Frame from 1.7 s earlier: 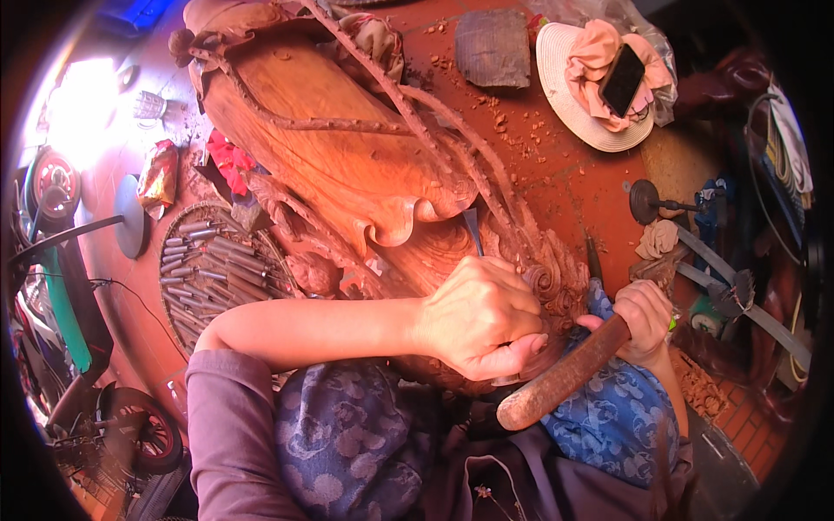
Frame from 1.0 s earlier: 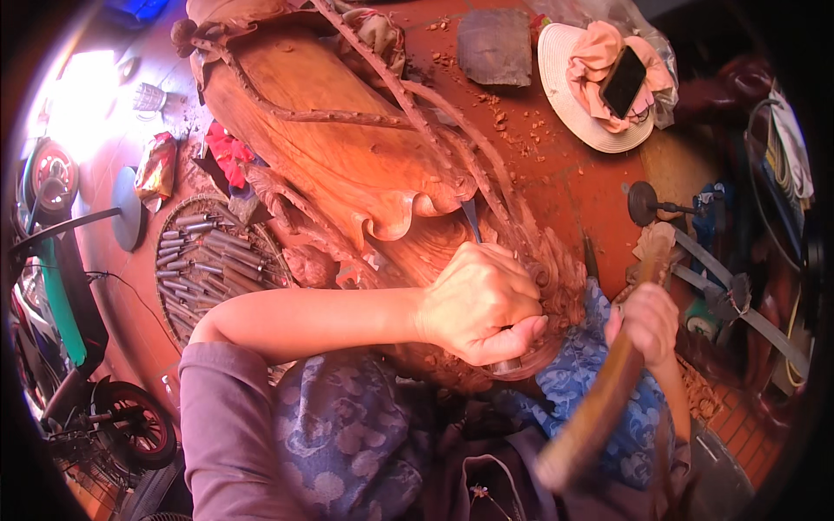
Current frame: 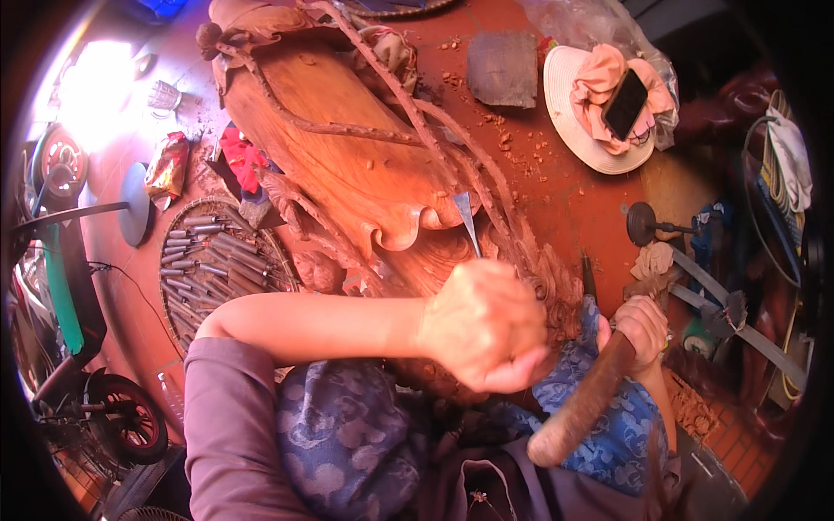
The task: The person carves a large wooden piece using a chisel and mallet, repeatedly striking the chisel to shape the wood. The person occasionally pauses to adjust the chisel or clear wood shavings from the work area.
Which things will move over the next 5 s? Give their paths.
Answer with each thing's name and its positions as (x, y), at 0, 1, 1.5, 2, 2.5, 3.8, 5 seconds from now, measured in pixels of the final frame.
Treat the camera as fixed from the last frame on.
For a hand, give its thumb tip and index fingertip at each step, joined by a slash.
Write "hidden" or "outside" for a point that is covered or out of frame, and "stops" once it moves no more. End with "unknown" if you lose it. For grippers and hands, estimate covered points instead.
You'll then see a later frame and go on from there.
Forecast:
wooden stick mallet: (599, 378) (598, 378) (602, 376) (580, 369) (588, 373) (587, 362) (589, 364)
left hand: (537, 348)/(508, 340) (535, 317)/(497, 317) (529, 320)/(499, 316) (522, 346)/(501, 335) (536, 325)/(501, 320) (533, 348)/(505, 335) (533, 348)/(507, 335)

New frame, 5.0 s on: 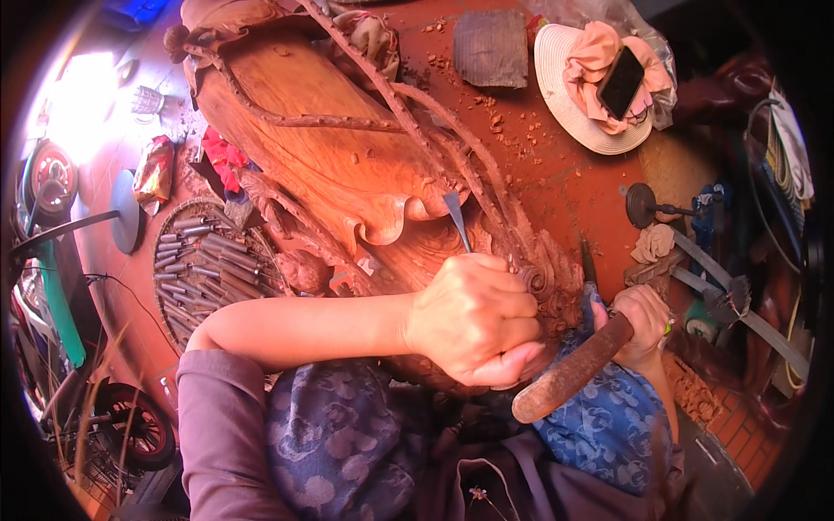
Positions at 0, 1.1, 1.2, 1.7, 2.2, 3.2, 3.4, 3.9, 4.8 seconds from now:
metal chisel: (467, 244) (476, 236) (482, 234) (478, 229) (477, 223) (475, 235) (484, 228) (475, 216) (479, 217)
wooden stick mallet: (590, 356) (586, 372) (587, 377) (590, 344) (593, 329) (615, 338) (628, 348) (604, 358) (605, 363)
left hand: (531, 344)/(503, 331) (538, 333)/(516, 324) (539, 332)/(516, 321) (540, 320)/(505, 314) (539, 308)/(505, 305) (530, 335)/(503, 322) (540, 325)/(512, 315) (550, 296)/(509, 297) (540, 302)/(509, 297)
right hand: (596, 304)/(617, 307) (586, 318)/(610, 315) (587, 319)/(611, 317) (601, 302)/(622, 309) (602, 298)/(626, 305) (595, 298)/(622, 297) (598, 309)/(628, 309) (604, 293)/(625, 298) (601, 295)/(619, 301)

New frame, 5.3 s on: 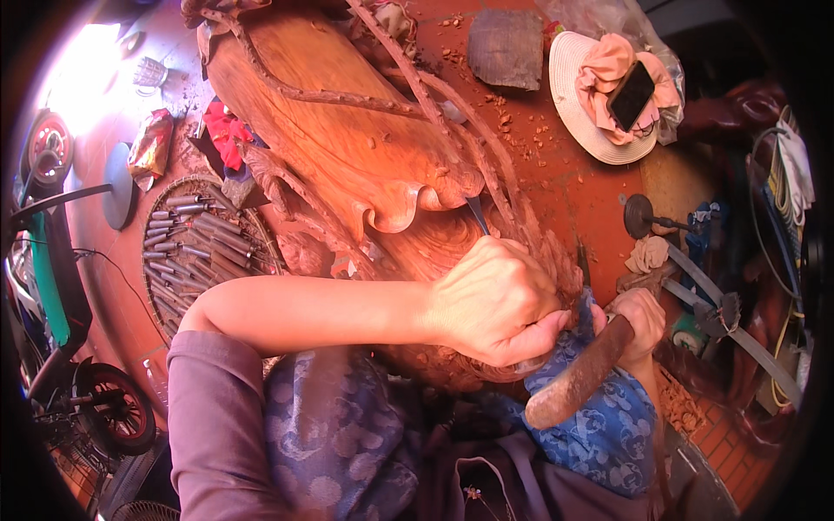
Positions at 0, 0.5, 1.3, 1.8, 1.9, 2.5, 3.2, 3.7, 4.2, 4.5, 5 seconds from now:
metal chisel: (485, 229) (483, 217) (475, 218) (479, 217) (481, 221) (490, 219) (493, 215) (441, 255) (424, 262) (415, 258) (420, 256)
wooden stick mallet: (597, 358) (602, 377) (605, 375) (609, 374) (600, 337) (604, 369) (645, 325) (585, 266) (613, 268) stops
left hand: (551, 322)/(521, 317) (564, 302)/(518, 305) (547, 301)/(509, 299) (540, 305)/(512, 301) (541, 310)/(515, 304) (562, 302)/(520, 300) (525, 299)/(501, 299) (523, 385)/(503, 322) (522, 370)/(508, 304) (512, 375)/(499, 304) (509, 376)/(501, 306)
right hand: (593, 307)/(617, 309) (595, 310)/(619, 315) (597, 299)/(619, 305) (600, 297)/(617, 300) (602, 298)/(620, 301) (596, 311)/(621, 313) (592, 290)/(615, 293) (548, 292)/(561, 285) (623, 160)/(642, 118) (616, 139)/(628, 102) (612, 137)/(625, 100)

